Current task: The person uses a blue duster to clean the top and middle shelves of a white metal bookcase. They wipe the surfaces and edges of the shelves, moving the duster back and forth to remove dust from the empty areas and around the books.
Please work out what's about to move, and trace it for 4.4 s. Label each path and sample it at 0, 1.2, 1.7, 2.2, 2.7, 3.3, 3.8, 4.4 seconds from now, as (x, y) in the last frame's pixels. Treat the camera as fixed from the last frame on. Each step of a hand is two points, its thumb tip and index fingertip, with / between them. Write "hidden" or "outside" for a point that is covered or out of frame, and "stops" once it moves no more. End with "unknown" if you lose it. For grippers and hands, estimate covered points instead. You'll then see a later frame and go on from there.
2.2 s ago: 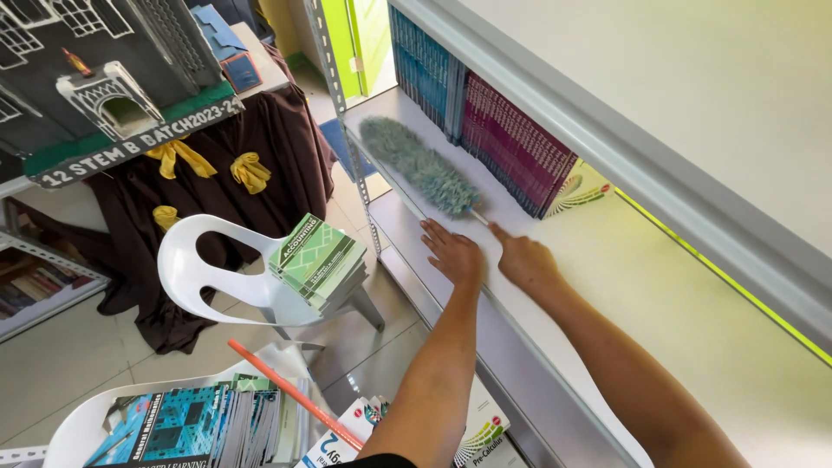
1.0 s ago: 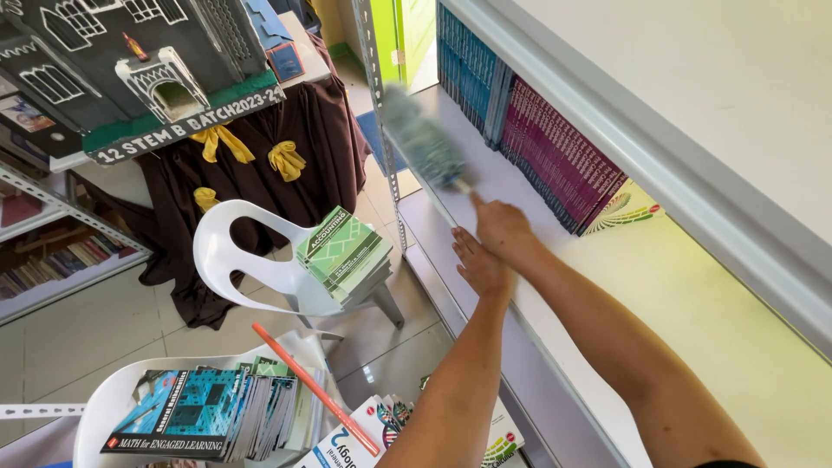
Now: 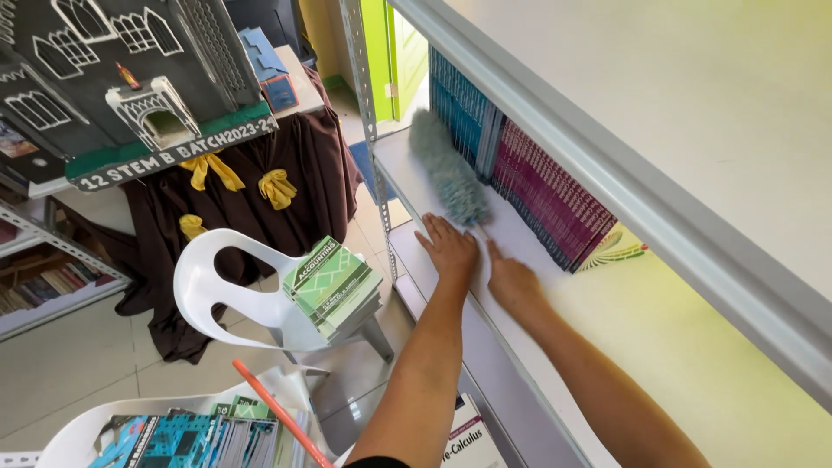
fluffy blue duster: (452, 179) (465, 215) (492, 287) (537, 370) (559, 442) (539, 419) (454, 282) (442, 231)
left hand: (464, 232)/(438, 218) (444, 232)/(425, 215) (470, 274)/(469, 265) (504, 340)/(523, 344) (527, 414)/(539, 399) (490, 417)/(498, 406) (456, 288)/(440, 279) (497, 326)/(470, 290)
right hand: (509, 267)/(501, 232) (525, 331)/(513, 287) (545, 441)/(536, 381) outside outside outside (515, 393)/(510, 362) (515, 326)/(505, 295)

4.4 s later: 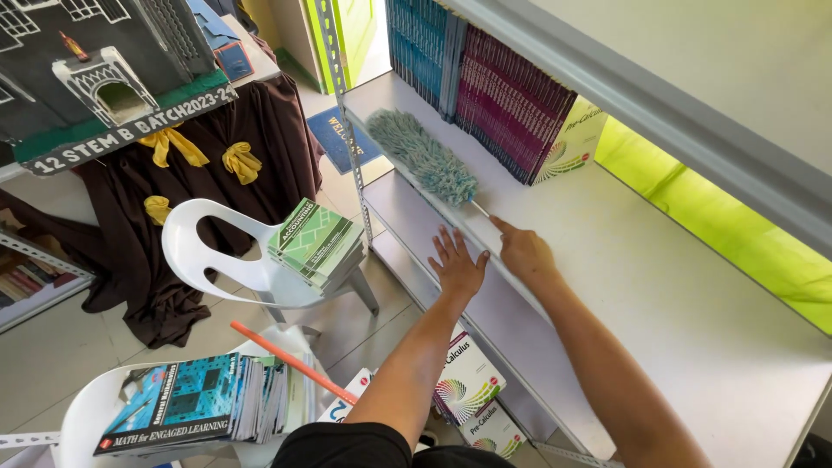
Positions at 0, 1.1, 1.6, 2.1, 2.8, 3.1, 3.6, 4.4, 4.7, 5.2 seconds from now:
fluffy blue duster: (432, 165) (382, 142) (438, 207) (442, 198) (453, 203) (490, 233) (633, 356) outside outside (620, 336)
left hand: (488, 251)/(460, 226) (553, 299)/(502, 254) (554, 292)/(497, 246) (504, 235)/(459, 213) (503, 231)/(472, 216) (521, 254)/(494, 240) (616, 343)/(584, 320) outside/(700, 460) (727, 461)/(684, 422) (608, 333)/(573, 310)
right hand: (505, 239)/(493, 216) (437, 141)/(438, 135) (474, 171)/(478, 166) (484, 154)/(490, 155) (496, 179)/(496, 170) (547, 218)/(546, 208) (721, 377)/(713, 356) outside outside (752, 381)/(708, 355)

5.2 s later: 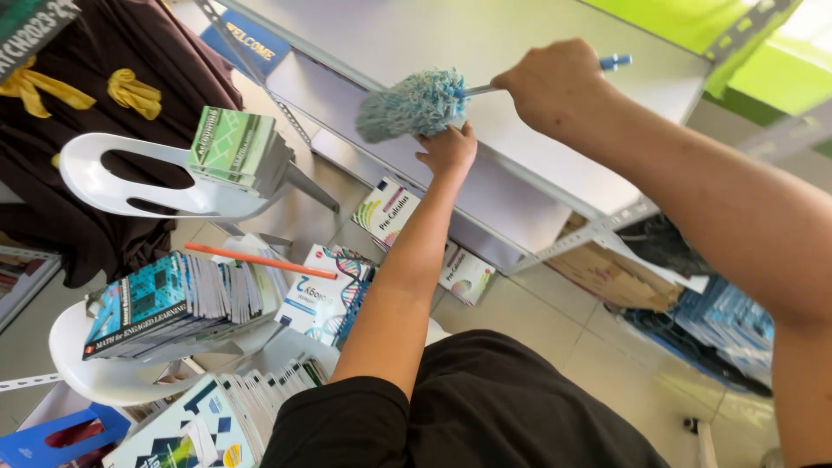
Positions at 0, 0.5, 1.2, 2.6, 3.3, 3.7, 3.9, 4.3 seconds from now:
fluffy blue duster: (422, 104) (337, 36) (207, 31) outside (434, 36) (466, 20) (599, 72) (602, 81)
left hand: (470, 124)/(439, 117) (420, 107)/(384, 77) (325, 67)/(281, 44) (291, 33)/(266, 19) (419, 71)/(410, 34) (440, 75)/(424, 51) (440, 75)/(424, 54) (482, 91)/(466, 65)
right hand: (535, 91)/(505, 88) (433, 110)/(425, 93) (275, 43)/(270, 35) (364, 72)/(352, 47) (477, 161)/(480, 135) (491, 146)/(493, 132) (541, 175)/(553, 160) (538, 198)/(551, 181)

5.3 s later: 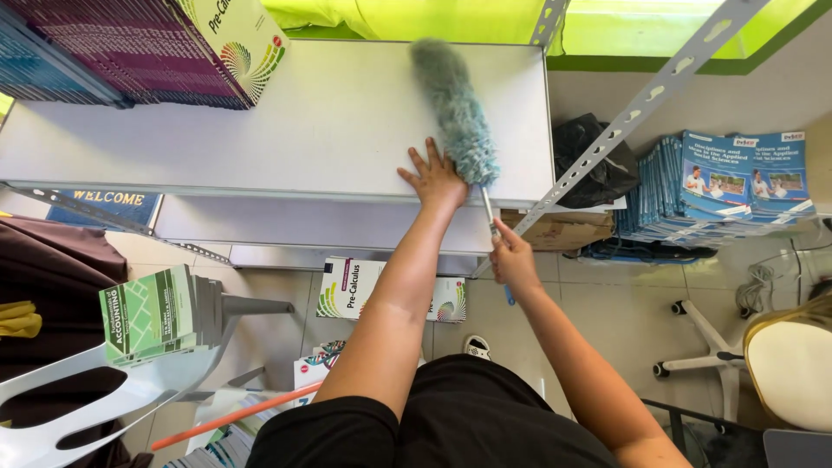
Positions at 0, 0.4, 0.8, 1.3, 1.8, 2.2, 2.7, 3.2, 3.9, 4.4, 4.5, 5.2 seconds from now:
fluffy blue duster: (459, 121) (478, 96) (498, 94) (485, 107) (480, 115) (515, 108) (484, 74) (441, 92) (381, 101) (392, 101) (413, 109) (449, 120)
left hand: (462, 169)/(446, 147) (465, 176)/(451, 150) (479, 202)/(472, 169) (456, 219)/(464, 169) (486, 232)/(481, 185) (479, 229)/(487, 182) (459, 205)/(451, 158) (453, 206)/(453, 160) (449, 208)/(453, 163) (444, 216)/(449, 173) (443, 217)/(454, 173) (442, 209)/(452, 170)
right hand: (497, 237)/(498, 217) (492, 207)/(494, 190) (499, 197)/(501, 179) (504, 226)/(505, 206) (496, 227)/(496, 206) (510, 208)/(513, 189) (494, 177)/(502, 150) (499, 180)/(494, 154) (481, 167)/(479, 150) (445, 155)/(454, 139) (454, 162)/(470, 148) (477, 177)/(471, 146)

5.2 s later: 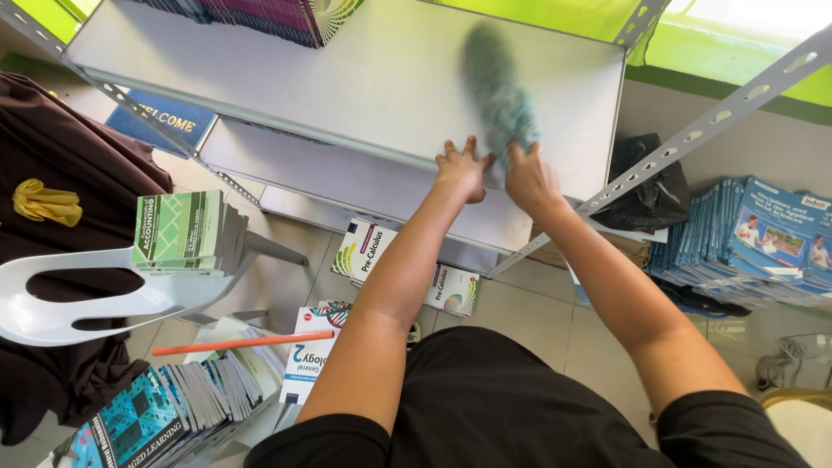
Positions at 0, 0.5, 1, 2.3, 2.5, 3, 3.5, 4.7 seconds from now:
fluffy blue duster: (503, 104) (526, 122) (525, 129) (521, 100) (457, 110) (468, 95) (513, 100) (499, 107)
left hand: (475, 193)/(493, 156) (471, 196)/(490, 158) (464, 192)/(485, 158) (445, 183)/(445, 136) (447, 192)/(452, 140) (443, 191)/(457, 148) (429, 192)/(457, 149) (434, 187)/(454, 143)
right hand: (517, 168)/(519, 135) (539, 190)/(536, 157) (529, 197)/(533, 163) (513, 169)/(516, 140) (490, 173)/(492, 143) (496, 157)/(497, 128) (506, 168)/(509, 136) (513, 174)/(506, 141)

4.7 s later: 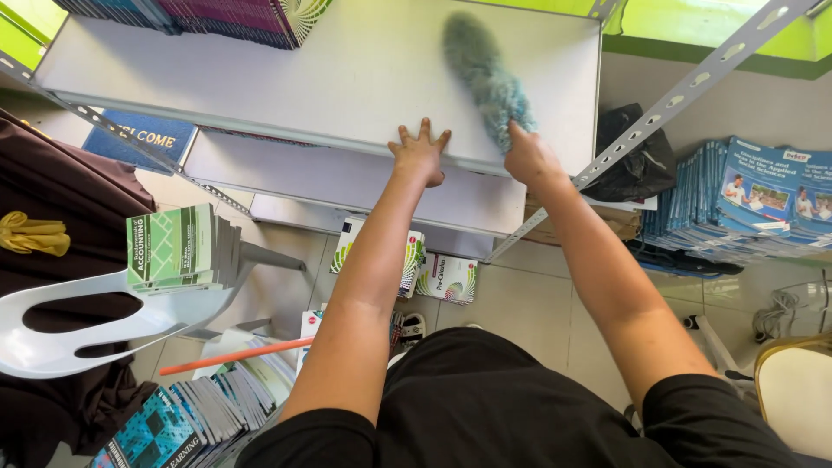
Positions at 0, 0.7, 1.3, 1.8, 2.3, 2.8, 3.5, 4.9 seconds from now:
fluffy blue duster: (491, 88) (524, 96) (477, 119) (507, 110) (473, 99) (469, 103) (446, 109) (392, 90)
left hand: (432, 176)/(448, 130) (431, 178)/(448, 131) (429, 175)/(448, 130) (429, 174)/(446, 129) (428, 173)/(446, 126) (431, 171)/(448, 125) (426, 173)/(445, 136) (401, 139)/(390, 117)
right hand: (512, 155)/(502, 122) (532, 157)/(530, 130) (525, 183)/(515, 148) (538, 179)/(531, 145) (508, 170)/(515, 121) (515, 177)/(518, 143) (506, 172)/(497, 148) (449, 158)/(439, 126)

